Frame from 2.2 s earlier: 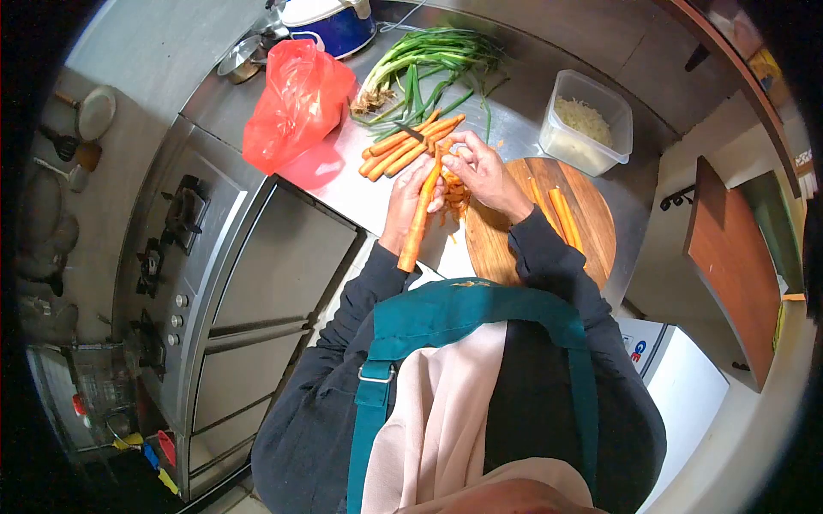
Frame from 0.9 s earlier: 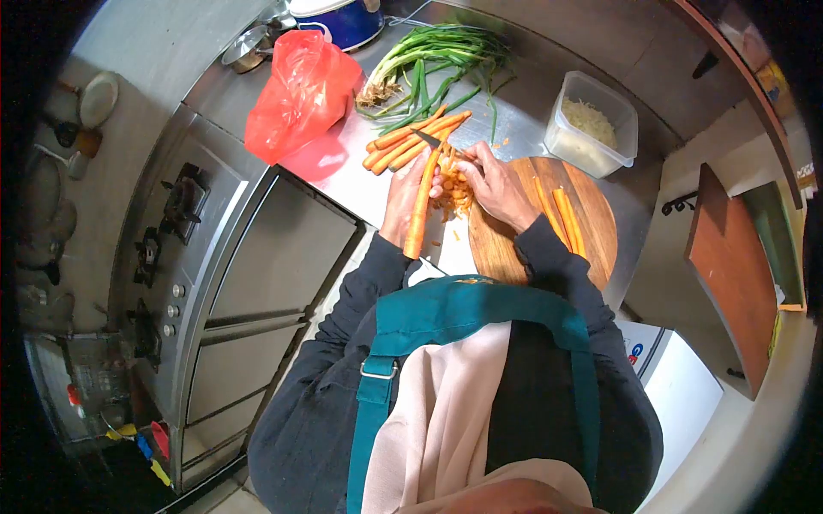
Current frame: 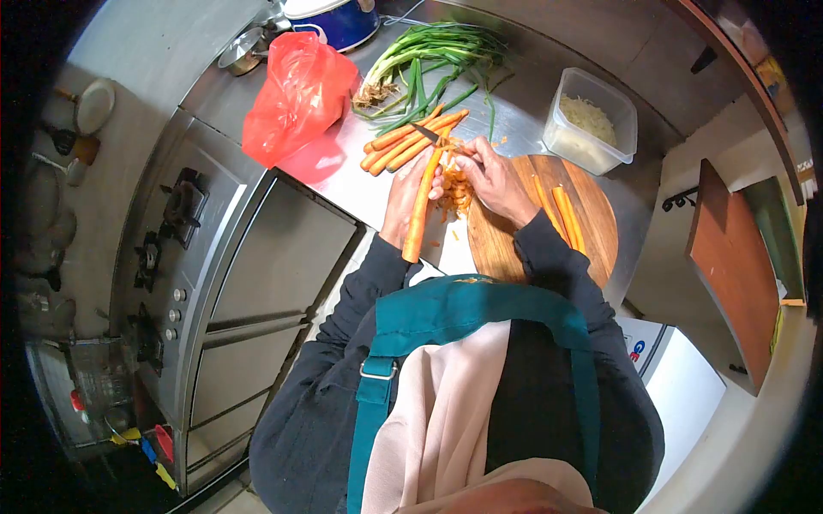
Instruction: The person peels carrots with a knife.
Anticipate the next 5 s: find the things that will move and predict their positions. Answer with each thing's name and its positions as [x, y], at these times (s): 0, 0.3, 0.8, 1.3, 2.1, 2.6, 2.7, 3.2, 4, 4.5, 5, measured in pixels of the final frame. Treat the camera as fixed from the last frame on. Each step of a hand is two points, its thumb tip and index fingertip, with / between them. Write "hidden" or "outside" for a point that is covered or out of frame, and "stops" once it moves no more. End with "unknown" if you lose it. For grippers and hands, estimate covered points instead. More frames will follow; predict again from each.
long thin carrot: [420, 206] [423, 200] [421, 206] [422, 215] [406, 161] [418, 155] [419, 155] [421, 154] [425, 160] [430, 176] [426, 183]
small paring knife: [437, 140] [417, 150] [429, 140] [450, 132] [456, 152] [417, 166] [417, 165] [418, 153] [422, 150] [435, 123] [444, 121]
left hand: [426, 152]/[437, 157] [421, 158]/[433, 158] [427, 157]/[438, 155] [443, 174]/[451, 178] [392, 121]/[412, 117] [411, 103]/[424, 121] [414, 102]/[426, 120] [416, 102]/[428, 110] [414, 108]/[429, 107] [427, 119]/[440, 121] [423, 131]/[437, 136]
right hand: [458, 160]/[467, 155] [447, 171]/[455, 133] [452, 158]/[458, 134] [455, 154]/[451, 150] [463, 173]/[465, 159] [447, 190]/[434, 160] [447, 186]/[434, 158] [450, 177]/[432, 149] [454, 175]/[436, 146] [463, 144]/[448, 118] [467, 144]/[454, 118]

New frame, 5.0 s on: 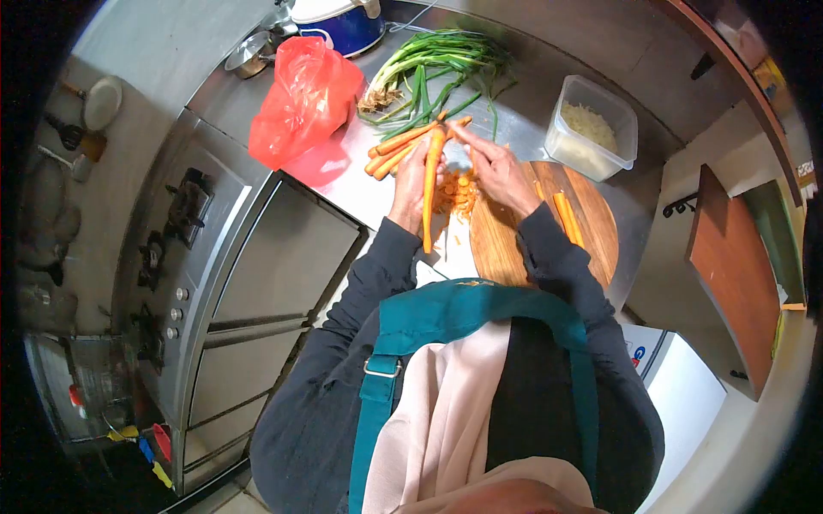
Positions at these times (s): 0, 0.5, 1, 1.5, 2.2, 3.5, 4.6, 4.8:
small paring knife: [447, 127] [426, 146] [456, 120] [440, 123] [440, 132] [422, 161] [423, 145] [439, 127]
left hand: [427, 136]/[440, 142] [417, 125]/[433, 122] [431, 135]/[444, 142] [432, 139]/[442, 150] [438, 144]/[449, 152] [412, 121]/[426, 125] [410, 121]/[426, 125] [421, 126]/[437, 131]
right hand: [470, 150]/[457, 124] [456, 168]/[439, 140] [468, 139]/[460, 111] [457, 147]/[455, 130] [458, 150]/[457, 145] [453, 182]/[436, 154] [451, 170]/[437, 142] [459, 153]/[449, 125]

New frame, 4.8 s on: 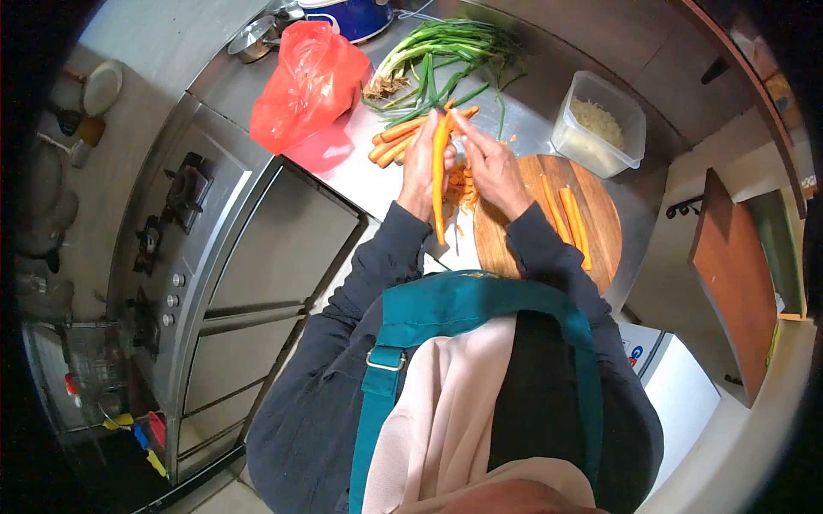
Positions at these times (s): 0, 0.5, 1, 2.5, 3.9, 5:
small paring knife: [449, 116] [425, 135] [439, 123] [426, 167] [430, 149] [429, 134]
left hand: [430, 113]/[446, 119] [437, 121]/[451, 129] [439, 139]/[451, 141] [415, 103]/[433, 114] [415, 106]/[432, 111] [434, 125]/[446, 135]
right hand: [468, 143]/[459, 114] [455, 156]/[465, 118] [461, 148]/[464, 128] [456, 192]/[440, 163] [456, 177]/[442, 147] [456, 152]/[462, 120]

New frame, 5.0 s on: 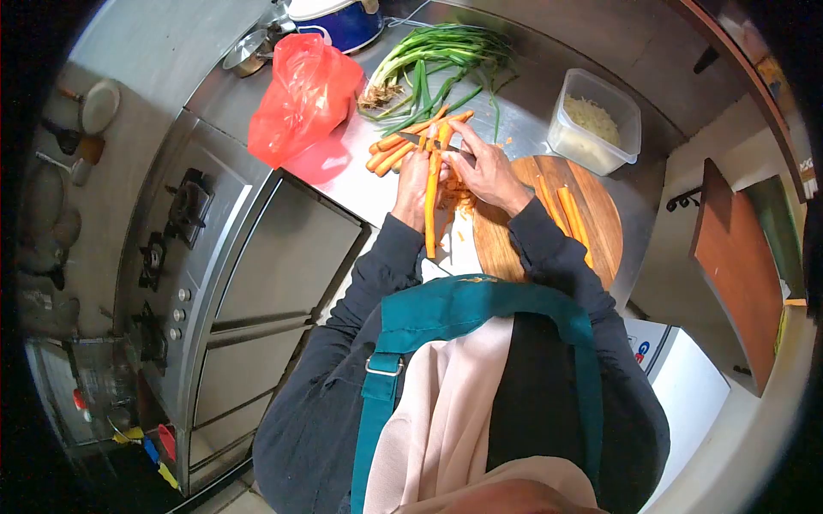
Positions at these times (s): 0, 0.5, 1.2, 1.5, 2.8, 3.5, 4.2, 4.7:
small paring knife: [423, 141] [433, 135] [465, 133] [433, 158] [424, 171] [429, 159] [428, 174] [428, 172]
left hand: [428, 132]/[440, 142] [432, 141]/[446, 143] [448, 141]/[456, 146] [413, 127]/[421, 123] [411, 118]/[431, 131] [412, 115]/[428, 125] stops
right hand: [450, 158]/[455, 125] [455, 150]/[457, 129] [472, 141]/[467, 134] [456, 180]/[442, 157] [454, 193]/[438, 166] [453, 191]/[438, 159] [461, 201]/[444, 172] [461, 198]/[443, 170]

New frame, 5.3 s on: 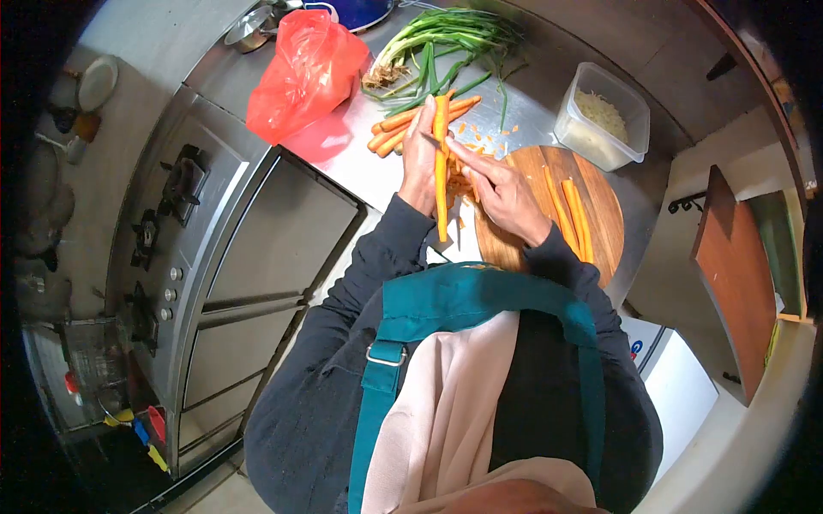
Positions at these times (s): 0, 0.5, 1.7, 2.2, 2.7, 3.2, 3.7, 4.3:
long thin carrot: [441, 167] [439, 167] [441, 183] [439, 190] [417, 165] [426, 157] [432, 163] [432, 163]
small paring knife: [440, 144] [438, 132] [439, 133] [451, 119] [425, 155] [425, 170] stops
left hand: [427, 102]/[444, 106] [427, 101]/[444, 111] [442, 121]/[454, 137] [442, 129]/[458, 137] [407, 111]/[425, 121] [409, 101]/[422, 112] [419, 101]/[429, 110] [417, 99]/[432, 109]
right hand: [469, 172]/[454, 139] [468, 161]/[454, 127] [464, 151]/[467, 120] [468, 141]/[467, 123] [458, 180]/[442, 152] [458, 195]/[440, 166] [461, 188]/[443, 159] [461, 193]/[445, 162]

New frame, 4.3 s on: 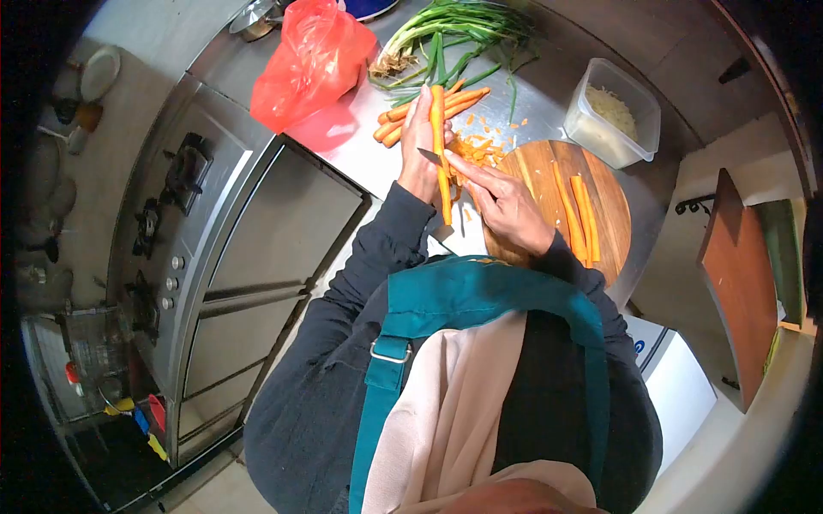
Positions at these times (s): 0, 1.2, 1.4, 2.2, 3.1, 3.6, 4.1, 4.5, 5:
long thin carrot: [440, 154] [442, 156] [444, 158] [444, 167] [448, 176] [446, 176] [438, 147] [446, 155] [449, 162]
small paring knife: [437, 159] [440, 144] [441, 137] [446, 120] [455, 109] [477, 101] [437, 159] [446, 139] [450, 140]
left hand: [425, 88]/[440, 99] [428, 90]/[442, 98] [434, 94]/[446, 102] [440, 101]/[455, 100] [448, 113]/[463, 109] [454, 118]/[467, 124] [430, 93]/[445, 110] [440, 99]/[452, 100] [443, 103]/[455, 100]
right hand: [469, 186]/[453, 153] [471, 169]/[455, 141] [470, 165]/[457, 134] [476, 146]/[462, 116] [479, 130]/[477, 112] [490, 123]/[485, 114] [466, 188]/[450, 160] [470, 173]/[457, 145] [477, 166]/[465, 134]

